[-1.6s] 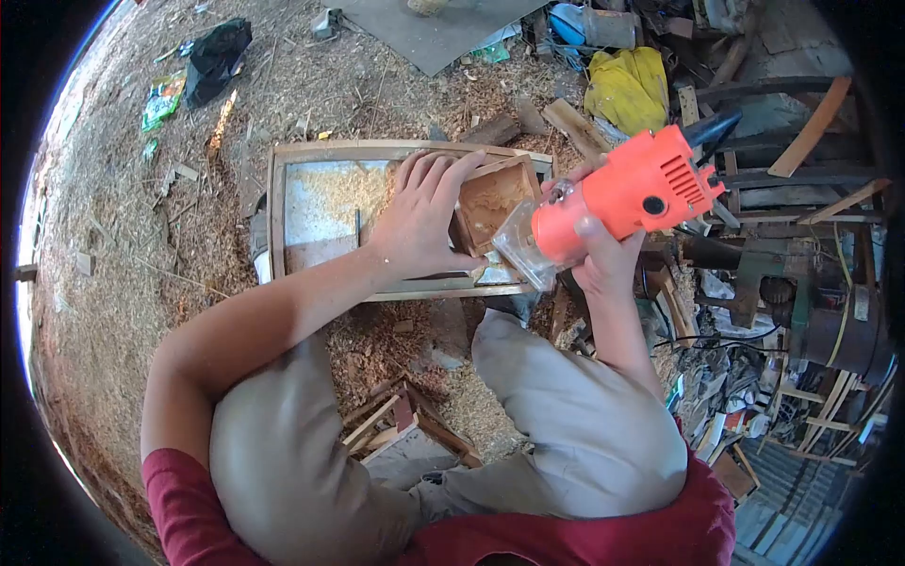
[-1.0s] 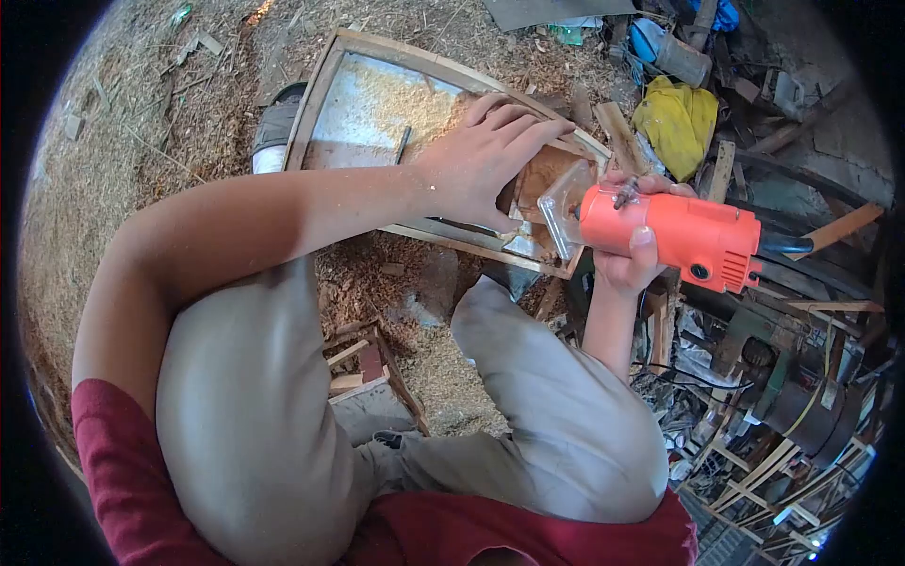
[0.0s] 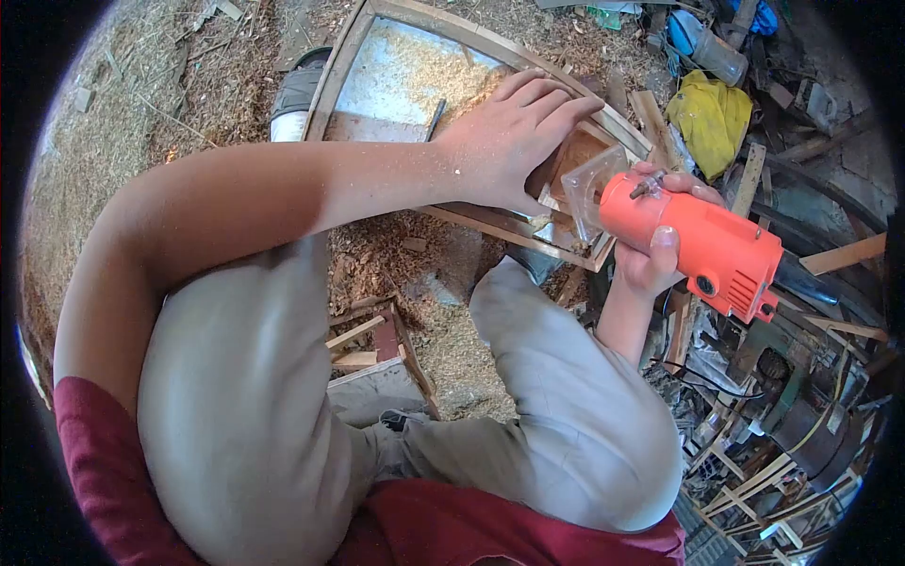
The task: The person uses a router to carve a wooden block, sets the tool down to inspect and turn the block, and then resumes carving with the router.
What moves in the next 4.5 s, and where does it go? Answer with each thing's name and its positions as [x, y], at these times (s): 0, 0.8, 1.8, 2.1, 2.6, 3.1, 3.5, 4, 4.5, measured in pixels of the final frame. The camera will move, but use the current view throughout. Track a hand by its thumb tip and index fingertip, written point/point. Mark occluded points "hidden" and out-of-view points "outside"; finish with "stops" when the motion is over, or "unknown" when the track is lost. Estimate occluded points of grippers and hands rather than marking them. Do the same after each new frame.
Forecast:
left hand: [550, 206]/[603, 101] [544, 197]/[583, 103] [534, 191]/[576, 110] [534, 193]/[574, 110] [534, 200]/[574, 109] [533, 206]/[572, 112] [536, 191]/[565, 114] stops
right hand: [664, 227]/[702, 183] [648, 229]/[690, 187] [647, 228]/[691, 186] [648, 226]/[692, 185] [652, 230]/[696, 194] [649, 242]/[695, 203] [651, 246]/[696, 205] [653, 238]/[697, 200] [654, 235]/[700, 196]

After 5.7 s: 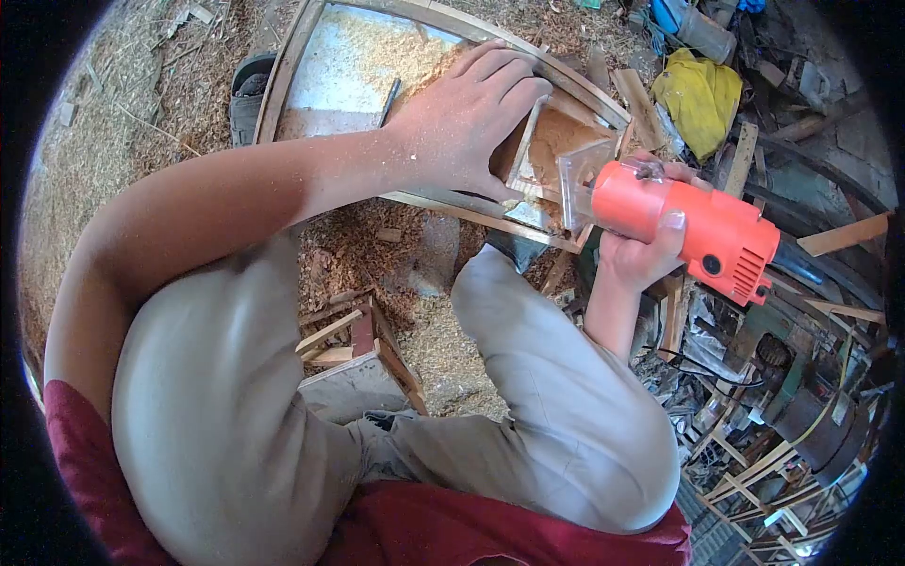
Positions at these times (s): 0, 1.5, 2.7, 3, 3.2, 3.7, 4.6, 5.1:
orange trim router with clear base: [672, 221] [646, 214] [645, 218] [646, 216] [649, 217] [685, 225] [643, 213] [644, 210]
right hand: [670, 212]/[700, 175] [620, 199]/[678, 158] [621, 203]/[675, 161] [623, 205]/[675, 159] [632, 210]/[679, 161] [699, 224]/[721, 183] [619, 201]/[677, 157] [620, 194]/[677, 155]

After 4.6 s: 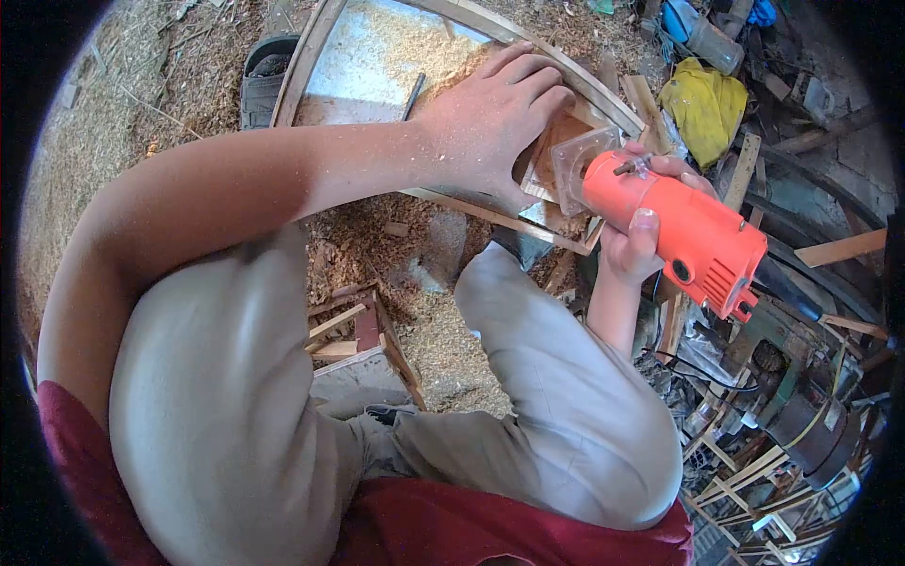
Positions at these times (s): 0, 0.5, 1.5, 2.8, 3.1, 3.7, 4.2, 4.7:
orange trim router with clear base: [660, 221] [661, 218] [710, 233] [669, 219] [667, 219] [703, 240] [692, 232] [696, 243]
left hand: [527, 187]/[564, 89] [522, 184]/[562, 89] [517, 184]/[564, 94] [517, 183]/[558, 90] [516, 183]/[559, 89] [514, 184]/[561, 94] [556, 222]/[602, 112] [571, 260]/[625, 146]
right hand: [640, 208]/[694, 170] [641, 202]/[694, 167] [723, 224]/[731, 190] [653, 205]/[703, 173] [650, 206]/[699, 171] [713, 236]/[731, 201] [722, 252]/[714, 188] [714, 277]/[719, 196]

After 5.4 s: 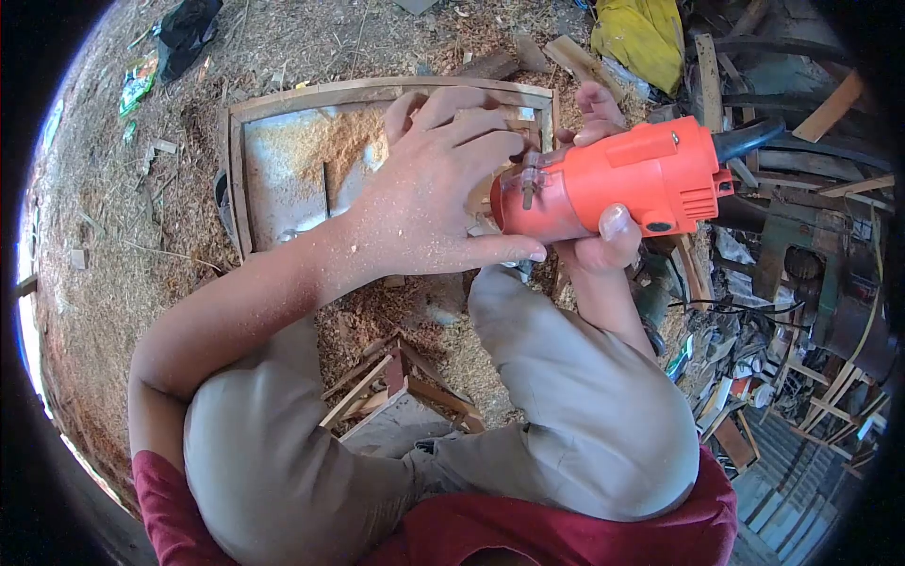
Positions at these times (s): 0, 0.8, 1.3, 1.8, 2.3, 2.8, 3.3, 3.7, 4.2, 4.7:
orange trim router with clear base: [601, 184] [577, 163] [574, 171] [573, 175] [576, 165] [572, 174] [567, 169] [568, 168] [594, 178] [600, 175]
left hand: [520, 253]/[513, 146] [516, 230]/[500, 139] [509, 245]/[508, 152] [514, 248]/[502, 157] [520, 238]/[502, 146] [513, 245]/[504, 150] [509, 240]/[490, 149] [503, 241]/[499, 156] [521, 242]/[507, 149] [522, 232]/[501, 126]
right hand: [607, 208]/[616, 100] [569, 170]/[572, 94] [561, 191]/[569, 107] [567, 203]/[571, 107] [562, 175]/[574, 103] [553, 197]/[566, 106] [546, 186]/[560, 105] [546, 181]/[564, 108] [575, 201]/[602, 101] [535, 203]/[570, 97]

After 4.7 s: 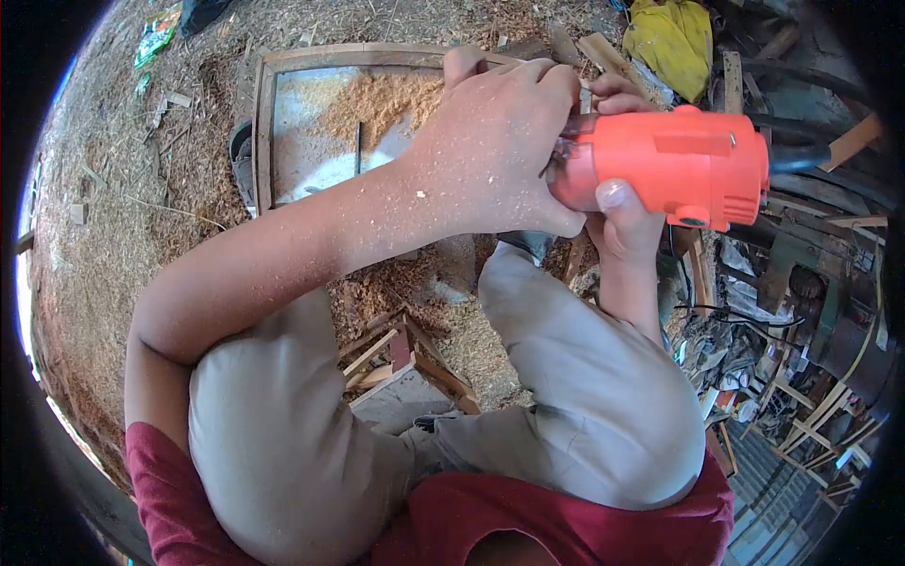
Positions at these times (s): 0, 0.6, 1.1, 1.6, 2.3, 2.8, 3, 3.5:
orange trim router with clear base: [652, 167] [693, 154] [688, 174] [674, 173] [643, 171] [627, 169] stops
left hand: [568, 212]/[561, 107] [508, 208]/[512, 57] [489, 186]/[494, 76] [488, 180]/[499, 76] [491, 182]/[485, 81] stops
right hand: [596, 183]/[631, 91] [748, 154]/[705, 107] [751, 180]/[706, 118] [742, 189]/[686, 119] [620, 163]/[662, 112] [599, 162]/[650, 115] [593, 163]/[646, 116] [584, 162]/[641, 116]

